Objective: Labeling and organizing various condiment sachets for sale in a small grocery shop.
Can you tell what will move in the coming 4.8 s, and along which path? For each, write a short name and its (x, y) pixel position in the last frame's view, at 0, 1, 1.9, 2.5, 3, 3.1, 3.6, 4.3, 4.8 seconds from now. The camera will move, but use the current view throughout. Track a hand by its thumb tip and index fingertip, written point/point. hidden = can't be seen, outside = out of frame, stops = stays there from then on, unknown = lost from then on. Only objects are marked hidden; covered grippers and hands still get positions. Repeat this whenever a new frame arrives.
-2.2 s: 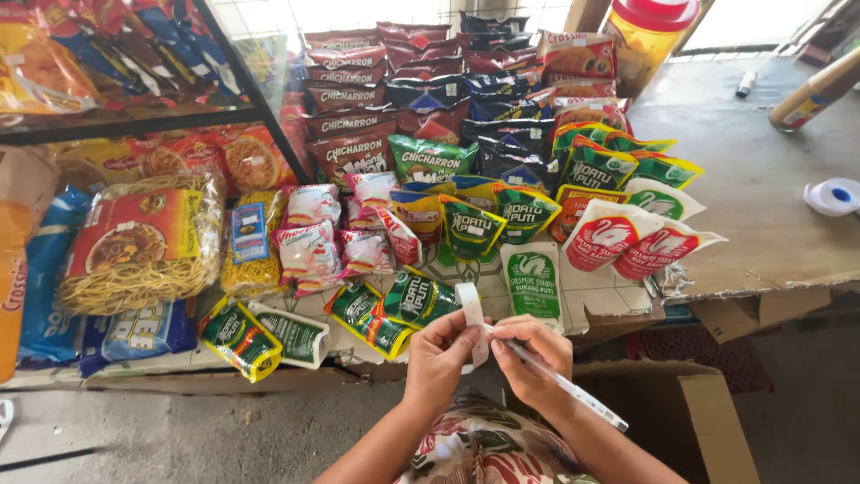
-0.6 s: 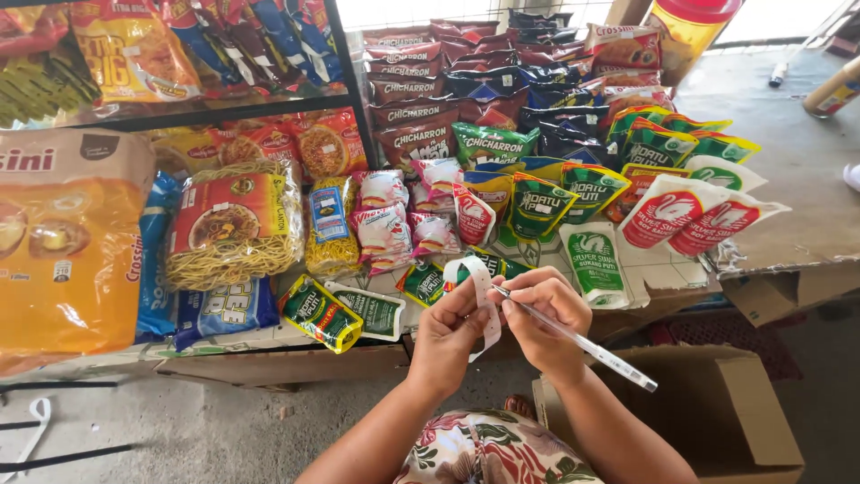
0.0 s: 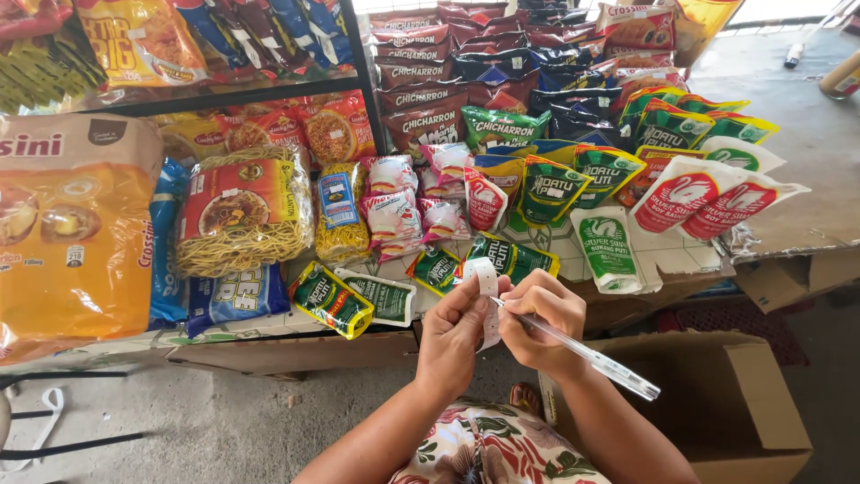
clear ballpoint pen: (575, 347) (562, 344) (557, 338) (564, 343) (630, 347) (648, 330) (630, 283) (629, 285) (682, 277)
white strip of price labels: (486, 296) (475, 296) (478, 295) (518, 275) (566, 295) (578, 294) (586, 284) (589, 270) (627, 267)
white and green Silver Swan vinegar pouch: (607, 249) (607, 249) (607, 249) (607, 249) (607, 249) (607, 249) (601, 248) (590, 253) (631, 234)
left hand: (484, 300)/(495, 276) (473, 301)/(483, 275) (477, 299)/(487, 276) (509, 301)/(516, 294) (565, 314)/(572, 304) (572, 309)/(578, 300) (580, 301)/(586, 298) (594, 281)/(594, 281) (623, 279)/(620, 277)
right hand: (504, 307)/(513, 308) (488, 305)/(500, 307) (512, 281)/(511, 273) (529, 295)/(542, 297) (588, 306)/(598, 302) (609, 286)/(619, 284) (617, 247)/(611, 241) (608, 268)/(628, 253) (642, 245)/(673, 245)

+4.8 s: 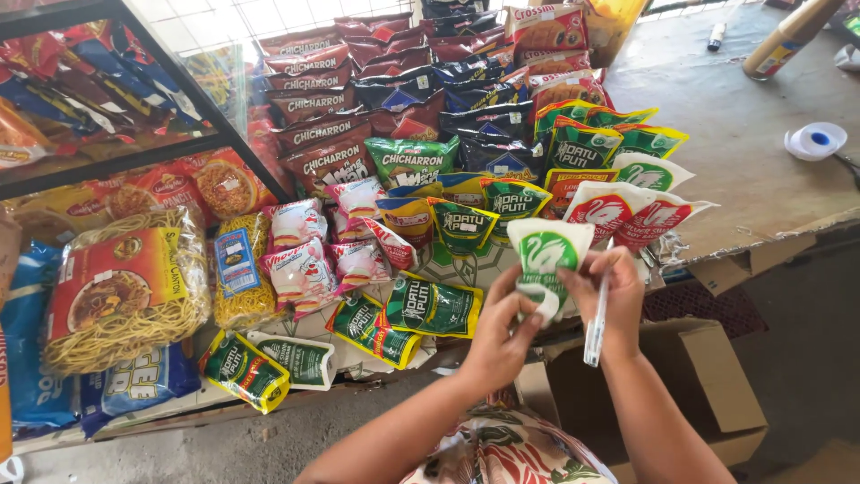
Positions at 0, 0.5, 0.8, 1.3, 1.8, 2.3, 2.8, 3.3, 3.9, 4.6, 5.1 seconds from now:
clear ballpoint pen: (601, 304) (583, 241) (578, 244) (518, 331) (514, 407) (482, 432) (477, 434) (464, 433) (468, 430) (488, 423) (470, 454)
white strip of price labels: (543, 301) (546, 290) (542, 291) (500, 378) (408, 381) (392, 380) (399, 376) (395, 371) (396, 370) (392, 377) (416, 412)
white and green Silver Swan vinegar pouch: (548, 261) (534, 234) (536, 235) (546, 231) stops
left hand: (539, 315)/(537, 312) (534, 305)/(534, 303) (545, 311)/(543, 311) (479, 400)/(479, 397) (404, 379)/(416, 360) (394, 393)/(403, 364) (399, 388)/(408, 366) (400, 385)/(406, 361) (399, 382)/(406, 361) (391, 380)/(403, 358) (423, 407)/(433, 391)
right hand: (560, 271)/(589, 270) (562, 216)/(576, 199) (565, 213)/(572, 211) (485, 309)/(502, 302) (467, 370)/(447, 359) (421, 390)/(422, 376) (407, 390)/(412, 392) (399, 388)/(406, 390) (402, 387)/(409, 388) (424, 375)/(422, 372) (424, 415)/(424, 409)

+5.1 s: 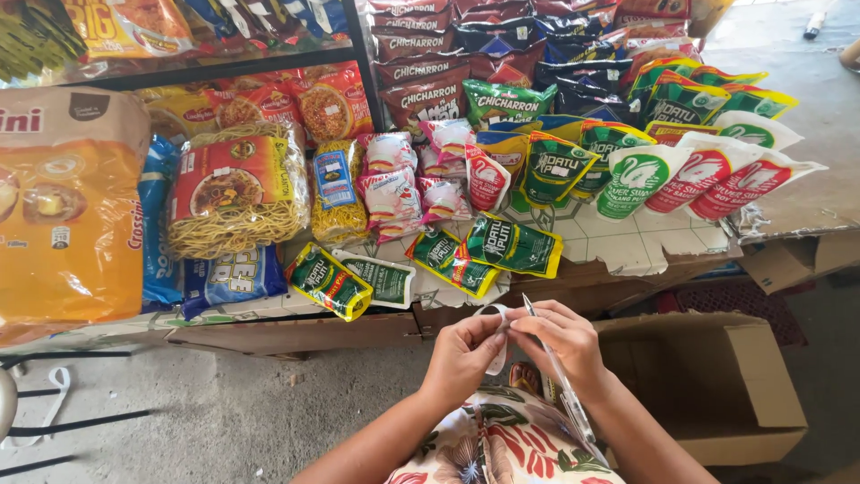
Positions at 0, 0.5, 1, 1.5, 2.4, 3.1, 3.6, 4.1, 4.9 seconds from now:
clear ballpoint pen: (558, 368) (585, 353) (600, 314) (601, 308) (617, 301) (690, 292) (784, 248) (722, 259) (709, 275)
white strip of price labels: (499, 333) (522, 325) (533, 285) (526, 292) (531, 346) (569, 345) hidden hidden hidden
large green Datu Puti pouch: (515, 246) (515, 246) (515, 246) (515, 246) (523, 277) (570, 277) (628, 208) (627, 207) (636, 202)
left hand: (501, 333)/(510, 322) (524, 321)/(530, 312) (531, 291)/(535, 287) (532, 304)/(534, 296) (544, 303)/(529, 294) (585, 298)/(571, 277) (670, 266)/(635, 211) stops
right hand: (511, 333)/(517, 323) (540, 321)/(546, 311) (551, 286)/(561, 279) (556, 287)/(565, 283) (565, 272)/(575, 267) (626, 275)/(638, 269) (712, 209)/(736, 203) (680, 223)/(696, 219) (675, 254)/(683, 243)

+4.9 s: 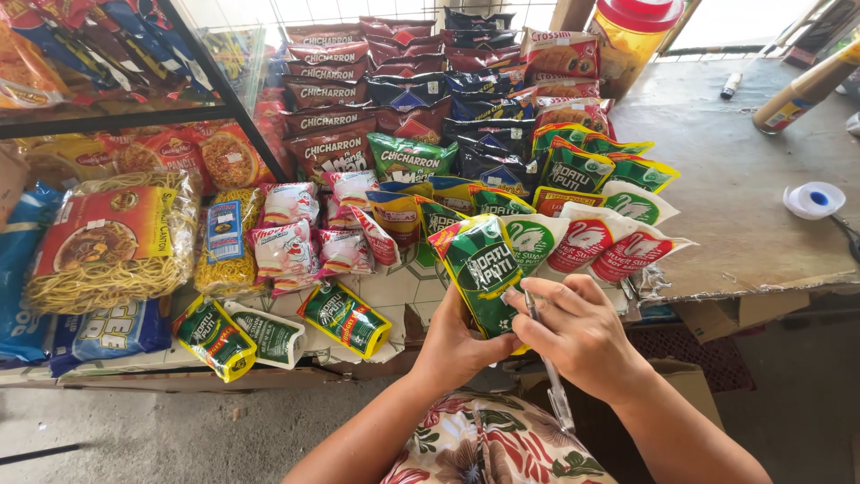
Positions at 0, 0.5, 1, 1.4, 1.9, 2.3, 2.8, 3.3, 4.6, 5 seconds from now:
clear ballpoint pen: (548, 358) (555, 378) (609, 321) (526, 318) (459, 257) (469, 267) (487, 356) (386, 369) (422, 348) (413, 351)
white strip of price labels: hidden hidden hidden (454, 369) (447, 343) (450, 343) (462, 406) (388, 417) (323, 404) (309, 401)
large green Datu Puti pouch: (484, 280) (478, 282) (508, 347) (465, 302) (427, 251) (425, 250) (436, 242) stops
left hand: (519, 341)/(499, 277) (509, 343)/(489, 280) (501, 406)/(511, 331) (463, 351)/(435, 297) (455, 317)/(411, 269) (452, 313)/(407, 268) (468, 376)/(471, 361) (386, 390)/(393, 372) (344, 304)/(359, 298) (333, 314)/(338, 297)
right hand: (523, 332)/(526, 324) (528, 339)/(533, 345) (545, 304)/(557, 293) (486, 293)/(496, 291) (444, 235)/(441, 234) (440, 248)/(454, 241) (442, 333)/(457, 328) (361, 363)/(359, 335) (379, 339)/(401, 314) (387, 328)/(402, 313)

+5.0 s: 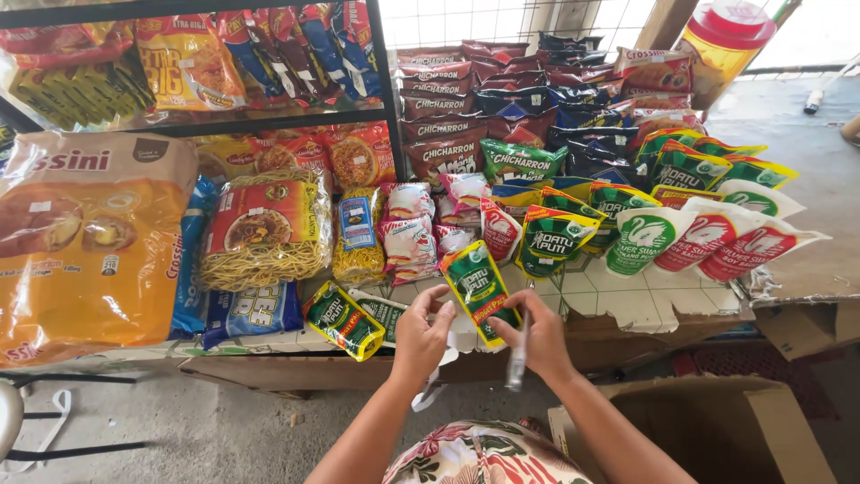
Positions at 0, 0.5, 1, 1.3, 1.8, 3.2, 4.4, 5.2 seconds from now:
clear ballpoint pen: (520, 343) (505, 333) (527, 343) (537, 333) (565, 341) (543, 346) (549, 342) (534, 381)
white strip of price labels: (431, 383) (446, 343) (458, 331) (471, 317) (458, 323) (461, 305) (460, 307) (489, 364)
left hand: (453, 303)/(455, 289) (443, 303)/(453, 298) (439, 294)/(458, 292) (458, 323)/(468, 301) (463, 330)/(459, 290) (469, 322)/(464, 294) (467, 321)/(453, 282) (486, 364)/(462, 318)
right hand: (493, 321)/(508, 307) (489, 318)/(499, 302) (475, 321)/(480, 313) (484, 304)/(494, 293) (522, 311)/(504, 297) (479, 315)/(484, 315) (498, 300)/(498, 296) (500, 347)/(500, 340)

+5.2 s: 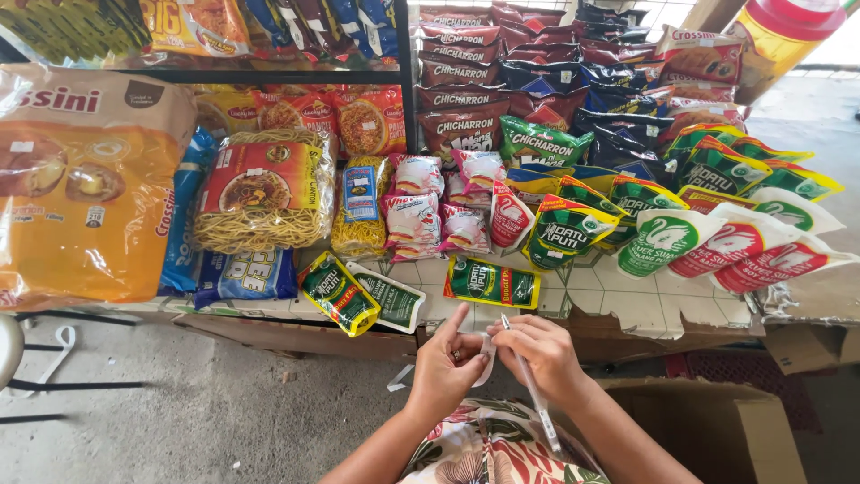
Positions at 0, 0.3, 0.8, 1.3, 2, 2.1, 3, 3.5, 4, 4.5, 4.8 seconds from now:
clear ballpoint pen: (531, 382) (550, 329) (572, 325) (570, 334) (565, 327) (562, 328) (707, 346) (662, 268) (786, 298) (754, 321) (681, 325)
white strip of price labels: (485, 358) (492, 358) (497, 373) (501, 393) (518, 376) (521, 375) (558, 387) (545, 389) (567, 378) (587, 409) (554, 394)
small green Datu Puti budget pack: (492, 282) (492, 282) (491, 303) (503, 314) (540, 267) (542, 265) (642, 315) (654, 236) (722, 275) (704, 303) (664, 272)
left hand: (482, 357)/(463, 306) (491, 343)/(496, 331) (494, 332)/(495, 331) (511, 357)/(505, 336) (540, 342)/(534, 315) (542, 342)/(536, 315) (585, 374)/(585, 320) (570, 367)/(557, 319) (567, 333)/(595, 315) (603, 368)/(609, 330) (552, 363)/(550, 331)
right hand: (499, 343)/(500, 337) (513, 293)/(517, 289) (511, 314)/(515, 305) (520, 299)/(523, 292) (543, 289)/(543, 279) (544, 293)/(539, 282) (644, 316)/(650, 308) (639, 240)/(641, 235) (708, 273)/(711, 266) (687, 277)/(685, 270) (651, 277)/(651, 274)

